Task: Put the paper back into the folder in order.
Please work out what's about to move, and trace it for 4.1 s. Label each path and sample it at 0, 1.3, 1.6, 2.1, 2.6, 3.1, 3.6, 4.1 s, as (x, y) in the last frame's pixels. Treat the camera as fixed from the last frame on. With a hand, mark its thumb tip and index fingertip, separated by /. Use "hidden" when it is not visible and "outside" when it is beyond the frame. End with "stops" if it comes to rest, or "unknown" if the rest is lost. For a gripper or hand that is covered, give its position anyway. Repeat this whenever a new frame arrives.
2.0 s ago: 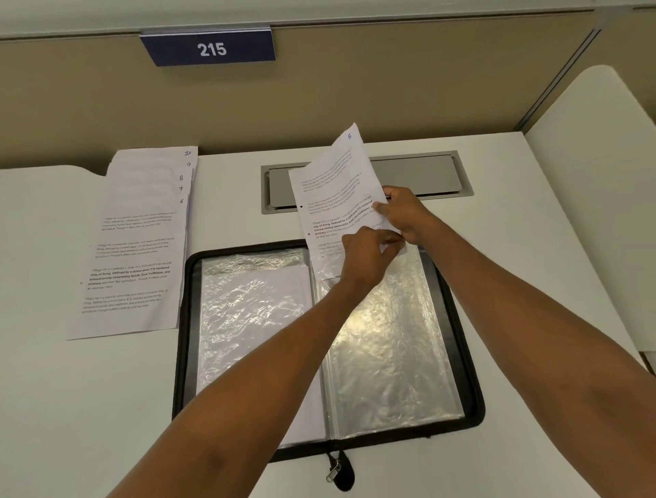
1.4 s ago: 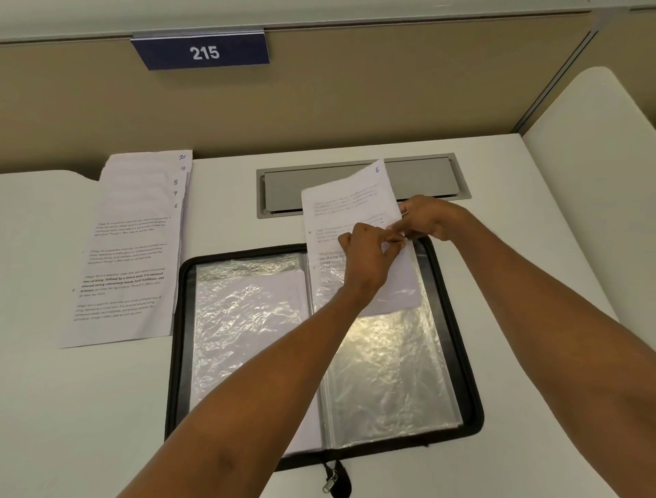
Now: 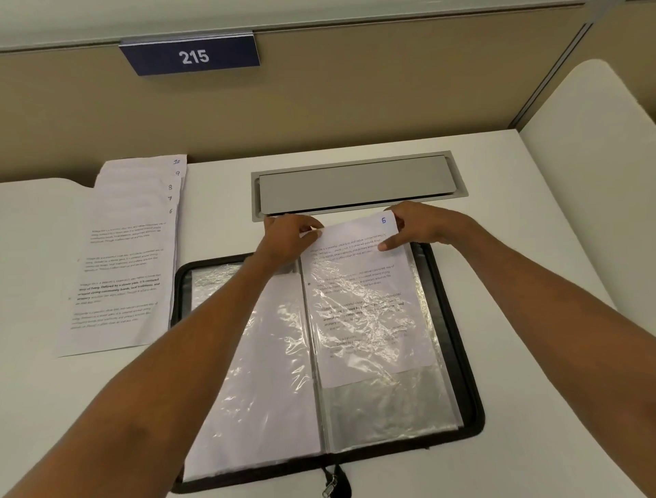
printed sheet numbered 5: (364, 298) (378, 342) (378, 348) (380, 349) (380, 349) (380, 349) (380, 349) (349, 354)
clear plastic sleeve: (377, 344) (378, 340) (379, 340) (380, 341) (380, 341) (380, 341) (380, 343) (351, 353)
left hand: (317, 229)/(320, 228) (334, 263)/(335, 260) (338, 264)/(340, 264) (324, 272)/(331, 259) (338, 289)/(337, 261) (336, 289)/(336, 261) (337, 289)/(337, 260) (341, 264)/(343, 267)
right hand: (381, 248)/(381, 235) (401, 250)/(395, 249) (398, 251)/(395, 248) (371, 285)/(375, 259) (362, 358)/(381, 324) (414, 363)/(430, 342) (438, 371)/(438, 373) (367, 380)/(372, 381)

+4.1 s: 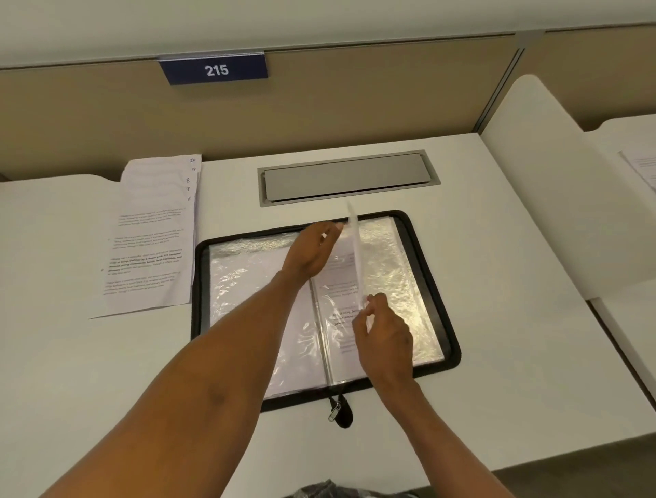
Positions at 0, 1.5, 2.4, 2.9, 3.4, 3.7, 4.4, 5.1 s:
printed sheet numbered 5: (346, 303) (266, 322) stops
printed sheet numbered 6: (147, 253) (147, 253) (147, 253) (147, 253) (144, 250) (151, 250) (225, 258) (342, 269)
clear plastic sleeve: (348, 295) (266, 315) stops
left hand: (339, 225)/(339, 233) (236, 279)/(226, 254) (147, 293)/(138, 275) (148, 293)/(138, 275) (148, 292)/(138, 275) (128, 291)/(125, 275) (169, 268)/(173, 267) (292, 259)/(293, 259)
right hand: (363, 311)/(367, 311) (186, 405)/(200, 360) (176, 268)/(194, 256) (183, 262)/(187, 257) (177, 259)/(176, 256) (193, 260)/(185, 253) (270, 269)/(269, 265) (365, 268)/(363, 259)

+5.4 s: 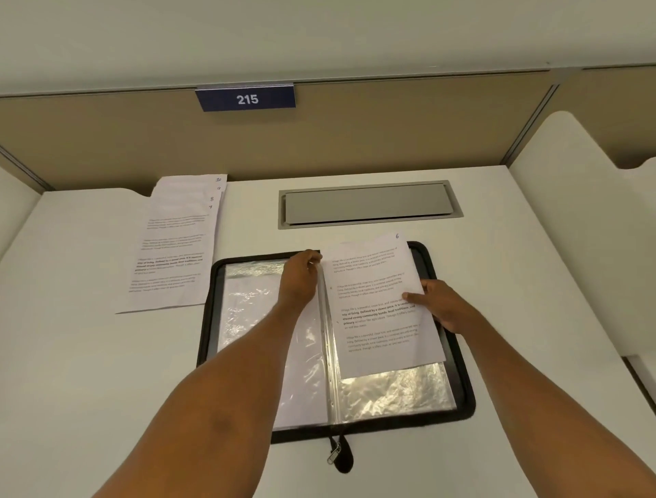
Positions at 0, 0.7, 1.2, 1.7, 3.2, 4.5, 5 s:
printed sheet numbered 6: (377, 304) (404, 254) (388, 175) (343, 191) (352, 221) (366, 265) (366, 280)
clear plastic sleeve: (395, 382) (388, 339) (385, 331) stops
left hand: (308, 267)/(318, 260) (341, 259)/(342, 258) (337, 260)/(338, 260) (339, 261)/(339, 258) (397, 242)/(399, 245) (323, 221)/(304, 206) (320, 241)/(321, 229)
right hand: (402, 297)/(400, 291) (431, 252)/(430, 241) (425, 173)/(421, 167) (374, 176)/(368, 174) (371, 212)/(369, 208) (391, 246)/(388, 239) (386, 247)/(380, 231)

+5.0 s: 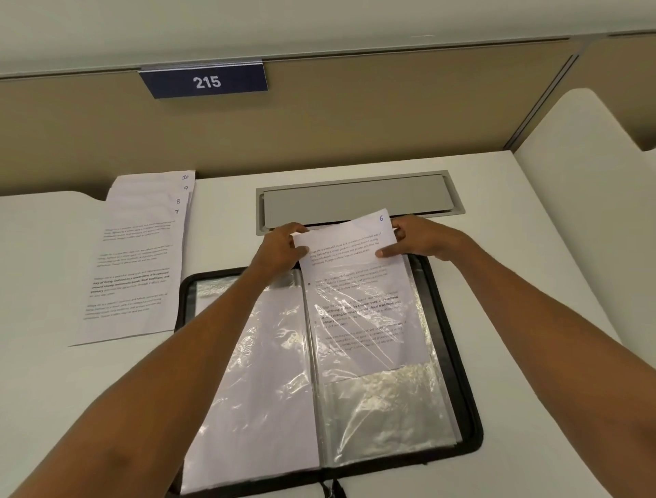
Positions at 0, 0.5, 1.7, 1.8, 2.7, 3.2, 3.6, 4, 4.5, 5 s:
printed sheet numbered 6: (359, 296) (360, 299) (371, 332) (371, 338) (373, 365) (379, 364) stops
left hand: (305, 251)/(305, 236) (310, 250)/(312, 237) (329, 268)/(332, 254) (331, 268)/(334, 257) (338, 278)/(338, 277) (341, 286)/(343, 274) (320, 280)/(330, 270) (328, 295)/(330, 272) stops
right hand: (380, 259)/(373, 238) (393, 270)/(384, 250) (395, 268)/(391, 252) (395, 264)/(393, 253) (393, 271)/(393, 267) (393, 269)/(403, 263) (382, 282)/(380, 266) (347, 346)/(359, 314) (407, 352)/(423, 328) (430, 358)/(429, 355)

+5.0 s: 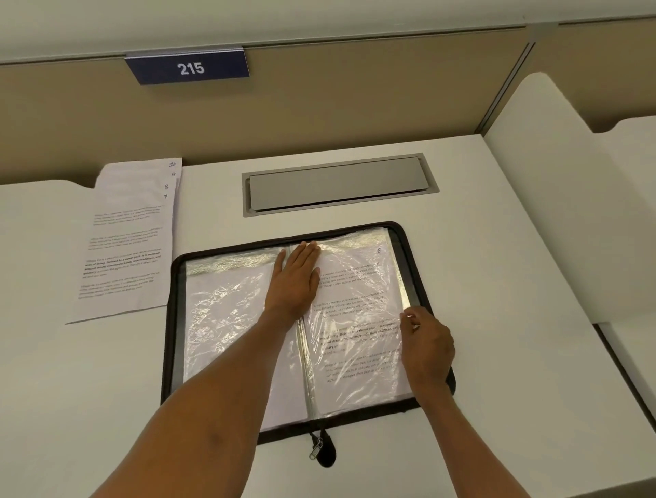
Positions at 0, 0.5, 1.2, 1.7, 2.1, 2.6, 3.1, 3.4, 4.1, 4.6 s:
printed sheet numbered 6: (359, 324) (348, 327) (275, 332) (239, 352) (245, 349) stops
printed sheet numbered 7: (123, 256) (123, 256) (123, 256) (123, 256) (123, 256) (123, 256) (123, 256) (123, 256) (118, 253) (144, 247)
clear plastic sleeve: (360, 318) (348, 323) (272, 330) (237, 346) (244, 343) stops
left hand: (315, 268)/(315, 246) (329, 259)/(328, 259) (246, 286)/(243, 297) (187, 317)/(175, 318) (212, 314)/(212, 285) (148, 312)/(139, 283) (123, 310)/(113, 289) (124, 310)/(117, 290) (126, 310)/(116, 290) (81, 307)/(80, 289)
right hand: (407, 319)/(405, 317) (395, 316)/(399, 322) (320, 314)/(313, 305) (240, 356)/(248, 321) (187, 412)/(204, 368) (168, 373)/(186, 340) (153, 267)/(166, 253) (161, 253)/(170, 248) (140, 256)/(143, 247) (174, 262)/(171, 254)

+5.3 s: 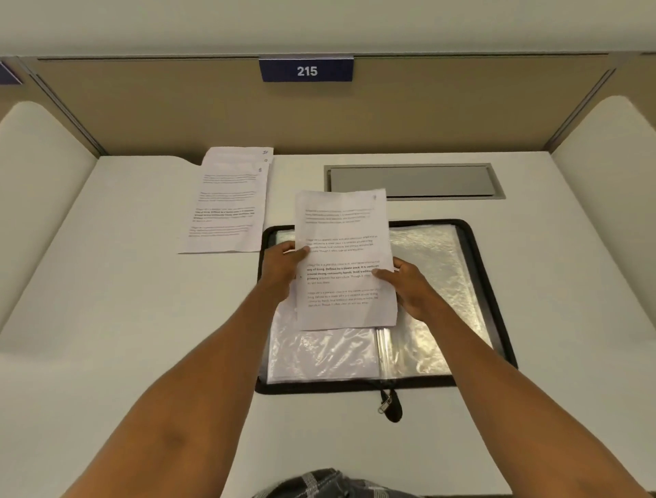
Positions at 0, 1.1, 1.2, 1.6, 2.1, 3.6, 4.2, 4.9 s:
printed sheet numbered 7: (344, 259) (435, 278) (438, 278) (477, 256) (496, 155) (393, 200) (393, 205) (406, 219)
left hand: (311, 250)/(310, 250) (383, 235)/(384, 224) (385, 233)/(388, 224) (395, 232)/(397, 230) (396, 236)/(396, 237) (434, 233)/(433, 238) (444, 232)/(446, 235) (446, 218)/(445, 220)
right hand: (374, 273)/(373, 263) (461, 270)/(457, 259) (464, 270)/(461, 258) (505, 255)/(505, 243) (518, 167)/(520, 154) (424, 194)/(419, 189) (426, 198)/(421, 194) (437, 222)/(431, 217)

